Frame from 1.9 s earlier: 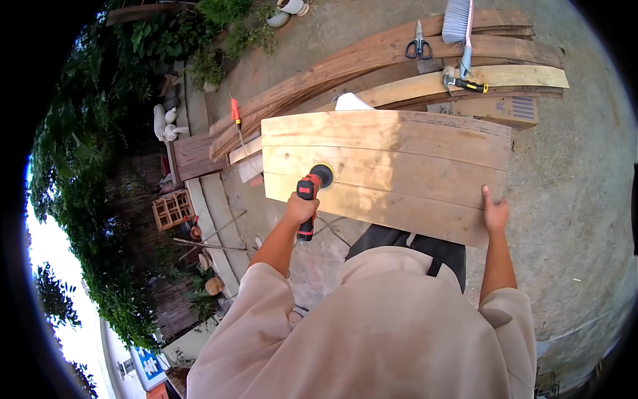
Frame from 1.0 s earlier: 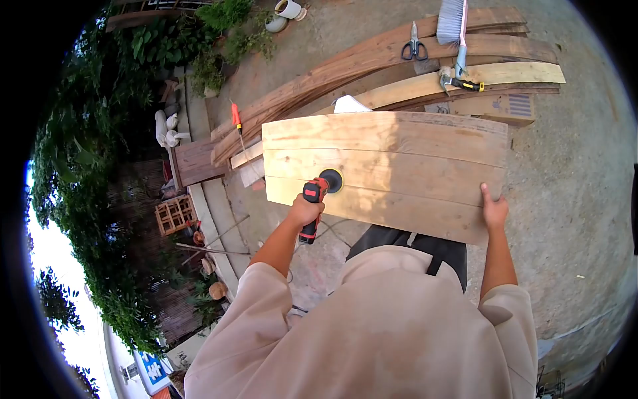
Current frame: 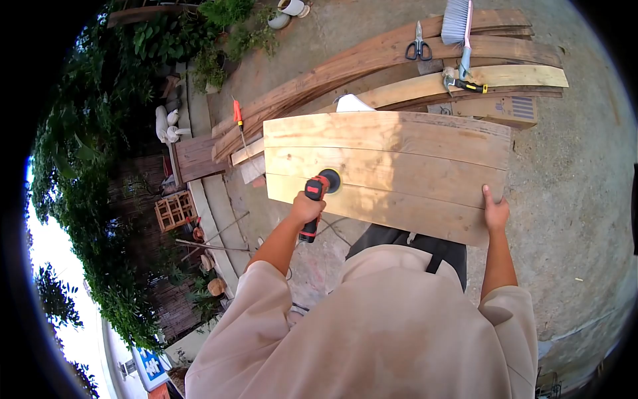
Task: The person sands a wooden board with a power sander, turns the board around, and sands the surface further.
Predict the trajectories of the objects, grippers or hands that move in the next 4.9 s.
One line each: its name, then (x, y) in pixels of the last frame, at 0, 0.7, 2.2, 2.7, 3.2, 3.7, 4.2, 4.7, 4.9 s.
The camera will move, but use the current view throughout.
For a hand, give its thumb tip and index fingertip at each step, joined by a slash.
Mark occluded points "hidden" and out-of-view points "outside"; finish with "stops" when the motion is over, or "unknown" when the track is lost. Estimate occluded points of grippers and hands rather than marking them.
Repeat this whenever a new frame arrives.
red and black power sander: (316, 195) (323, 193) (352, 200) (350, 199) (355, 202) (347, 201) (338, 190) (319, 178) (322, 176)
left hand: (323, 206)/(321, 206) (326, 204)/(323, 204) (358, 212)/(356, 213) (359, 211)/(355, 212) (359, 214)/(356, 215) (354, 213)/(350, 213) (347, 200)/(346, 201) (327, 188)/(326, 188) (327, 186)/(326, 185)

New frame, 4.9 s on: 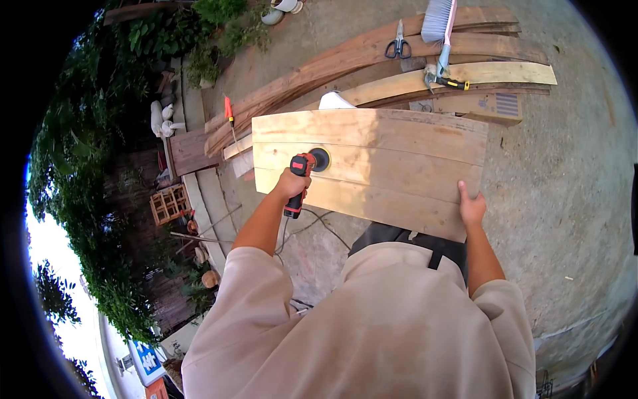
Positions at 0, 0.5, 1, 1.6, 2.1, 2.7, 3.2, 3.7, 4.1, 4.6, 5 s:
red and black power sander: (302, 172) (298, 179) (300, 180) (297, 176) (295, 178) (300, 165) (299, 168) (309, 161) (322, 163) (334, 160) (337, 150)
left hand: (307, 181)/(305, 180) (304, 187)/(302, 187) (306, 191)/(305, 188) (305, 187)/(304, 183) (304, 188)/(302, 186) (308, 176)/(307, 174) (310, 179)/(308, 176) (318, 173)/(316, 170) (330, 174)/(329, 172) (341, 170)/(340, 168) (346, 161)/(344, 161)

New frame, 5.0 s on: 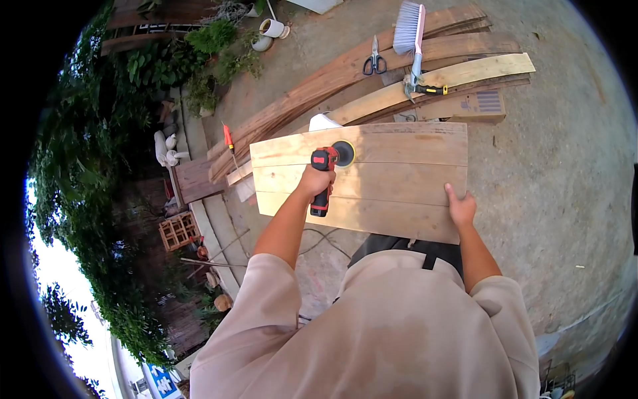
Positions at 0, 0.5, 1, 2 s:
red and black power sander: (324, 168) (330, 194) (315, 208) (320, 192)
left hand: (333, 178)/(332, 177) (338, 206)/(336, 204) (323, 217)/(322, 216) (329, 202)/(327, 203)

